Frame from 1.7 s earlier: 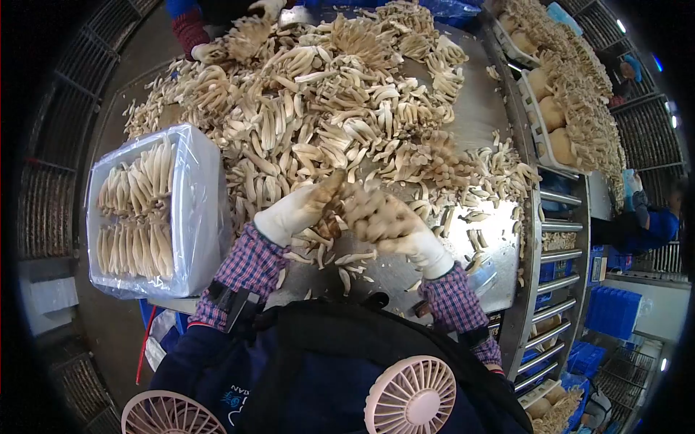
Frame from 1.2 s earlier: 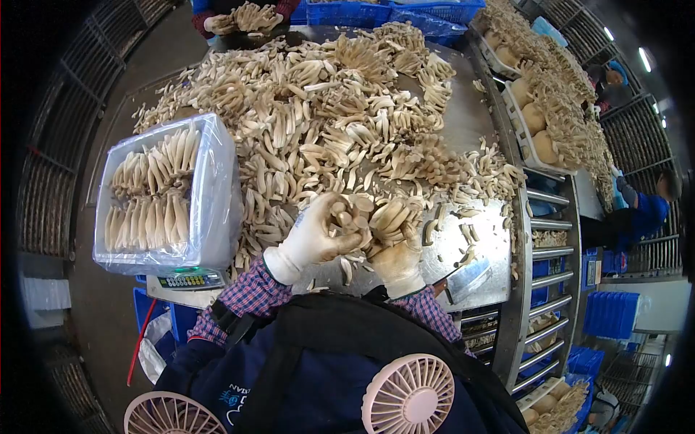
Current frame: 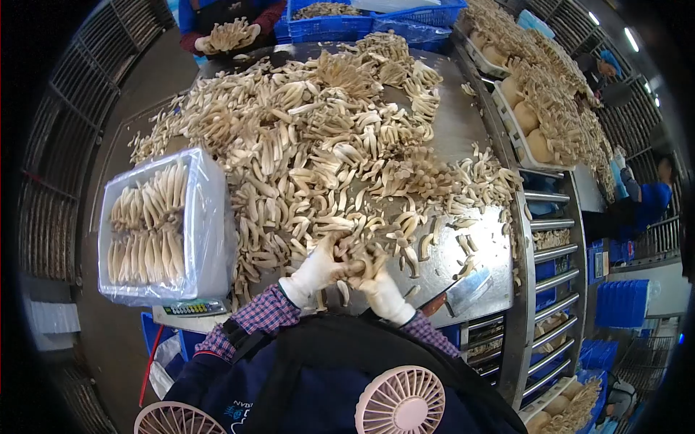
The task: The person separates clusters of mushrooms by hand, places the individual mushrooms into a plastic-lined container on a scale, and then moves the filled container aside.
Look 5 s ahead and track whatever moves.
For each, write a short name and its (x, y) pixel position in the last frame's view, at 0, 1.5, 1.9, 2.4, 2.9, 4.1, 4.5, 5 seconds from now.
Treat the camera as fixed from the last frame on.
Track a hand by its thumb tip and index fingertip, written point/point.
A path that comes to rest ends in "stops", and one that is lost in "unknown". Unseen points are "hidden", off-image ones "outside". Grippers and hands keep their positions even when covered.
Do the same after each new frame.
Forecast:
beige mushroom cluster: (363, 259) (384, 214) (380, 231) (392, 245) (393, 244) (381, 208) (415, 235) (421, 234)
left hand: (359, 260)/(353, 238) (396, 202)/(392, 196) (385, 211)/(384, 206) (394, 240)/(387, 225) (391, 251)/(384, 247) (384, 216)/(387, 200) (358, 229)/(369, 216) (366, 218)/(384, 213)
right hand: (356, 277)/(364, 245) (385, 215)/(389, 200) (382, 240)/(403, 203) (406, 240)/(387, 227) (398, 251)/(389, 231) (386, 218)/(386, 205) (407, 231)/(403, 222) (411, 236)/(410, 226)

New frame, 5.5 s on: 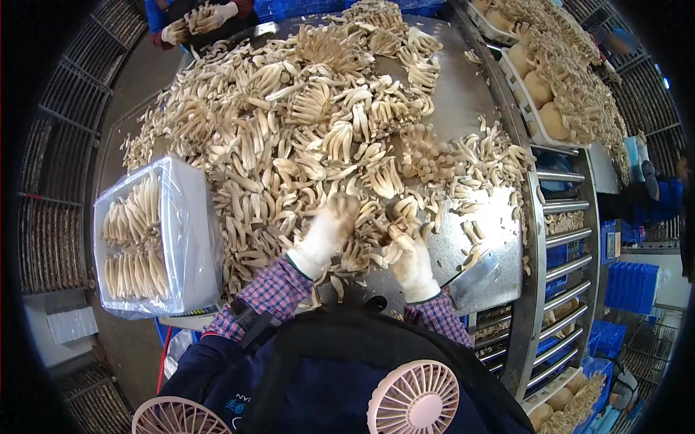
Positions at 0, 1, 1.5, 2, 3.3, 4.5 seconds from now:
beige mushroom cluster: (400, 237) (415, 237) (400, 240) (385, 271) (123, 221) hidden
left hand: (356, 211)/(354, 198) (333, 153)/(343, 143) (362, 200)/(367, 188) (379, 292)/(372, 252) (118, 211)/(123, 213) (265, 333)/(260, 296)
right hand: (392, 232)/(390, 218) (425, 233)/(425, 223) (411, 238)/(420, 222) (373, 281)/(372, 259) (298, 313)/(294, 296) (417, 276)/(441, 271)

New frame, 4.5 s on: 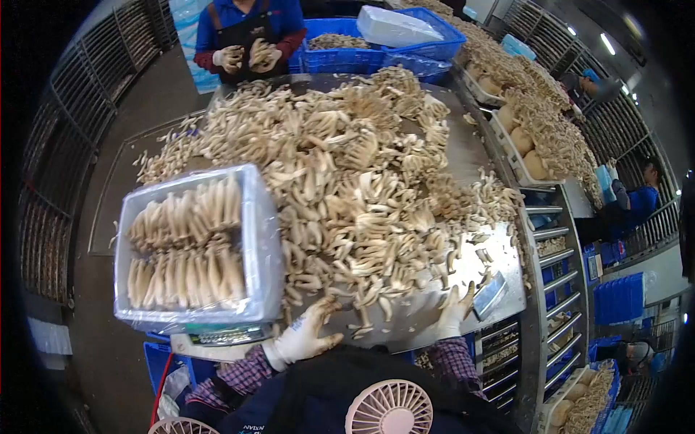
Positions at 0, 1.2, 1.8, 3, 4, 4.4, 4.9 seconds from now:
large brown-capped mushroom cluster: (447, 195) (449, 195) (399, 259) (386, 257) (374, 252) stops
bunch of long-stemmed mushrooms: hidden hidden hidden hidden (398, 284) (375, 288) (309, 289)
left hand: (340, 343)/(335, 307) (364, 193)/(354, 164) (404, 265)/(397, 247) (380, 243)/(402, 233) (375, 271)/(381, 263) (384, 287)/(367, 269) (319, 287)/(304, 268)
right hand: (455, 287)/(471, 283) (460, 189)/(462, 180) (428, 260)/(425, 254) (418, 271)/(419, 264) (406, 281)/(390, 256) (386, 273)/(370, 268) (316, 291)/(296, 277)

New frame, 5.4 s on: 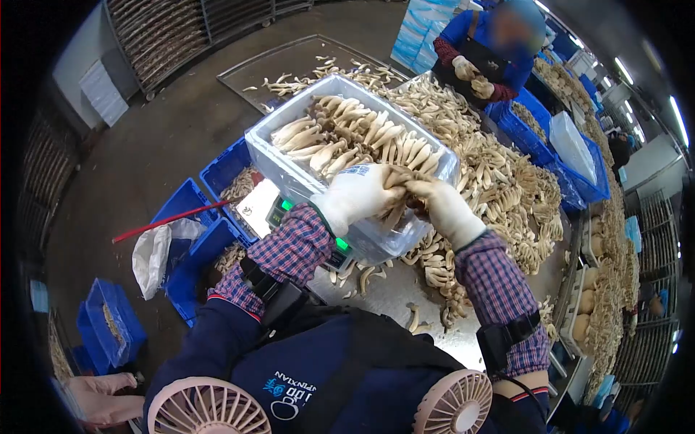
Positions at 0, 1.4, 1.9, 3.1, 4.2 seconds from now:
large brown-capped mushroom cluster: (451, 293) (451, 293) (471, 290) (482, 295) (485, 313)
left hand: (404, 188)/(390, 174) (415, 320)/(414, 315) (464, 305)/(474, 280) (494, 287)/(500, 277) (503, 319)/(510, 284)
right hand: (409, 182)/(401, 180) (417, 319)/(427, 308) (475, 304)/(488, 290) (501, 333)/(504, 328) (507, 316)/(506, 303)

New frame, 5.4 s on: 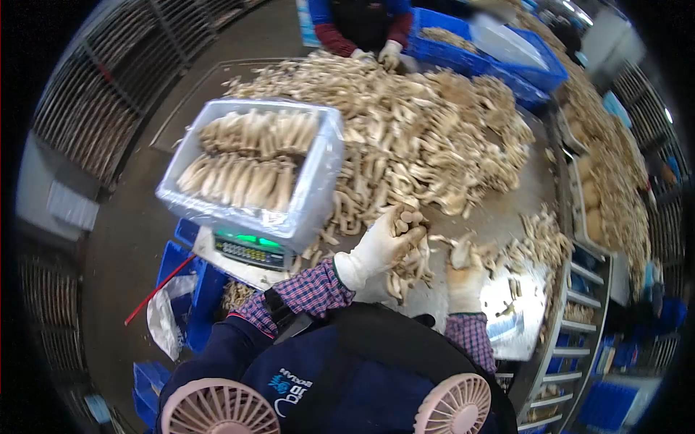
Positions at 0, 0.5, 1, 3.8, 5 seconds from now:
large brown-capped mushroom cluster: (413, 263) (413, 263) (413, 263) (447, 234) (438, 253)
handful of separated mushrooms: (407, 222) (165, 140) (191, 171) stops
left hand: (422, 231)/(419, 217) (171, 138)/(168, 136) (182, 164)/(179, 160) (430, 268)/(434, 236) (417, 240)/(413, 229)
right hand: (467, 251)/(468, 240) (462, 285)/(469, 270) (481, 290)/(483, 281) (480, 240)/(463, 221) (460, 256)/(462, 230)

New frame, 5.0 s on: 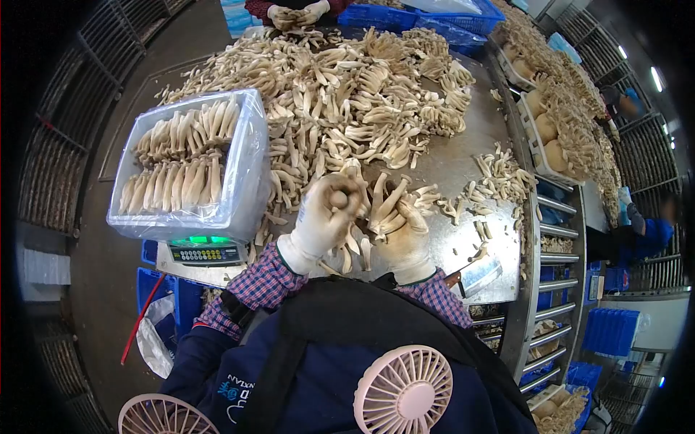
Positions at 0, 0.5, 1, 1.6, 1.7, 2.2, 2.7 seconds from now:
large brown-capped mushroom cluster: (388, 208) (403, 210) (366, 222) (361, 224) (370, 229) (363, 220) hidden
left hand: (353, 198)/(347, 187) (355, 189)/(355, 184) (376, 235)/(370, 206) (372, 231)/(376, 207) (371, 217)/(376, 191) (379, 217)/(371, 192) (426, 241)/(440, 237)
right hand: (405, 205)/(403, 178) (403, 208)/(397, 197) (374, 233)/(369, 224) (383, 214)/(372, 214) (392, 211)/(377, 207) (407, 209)/(391, 201) (484, 224)/(470, 210)

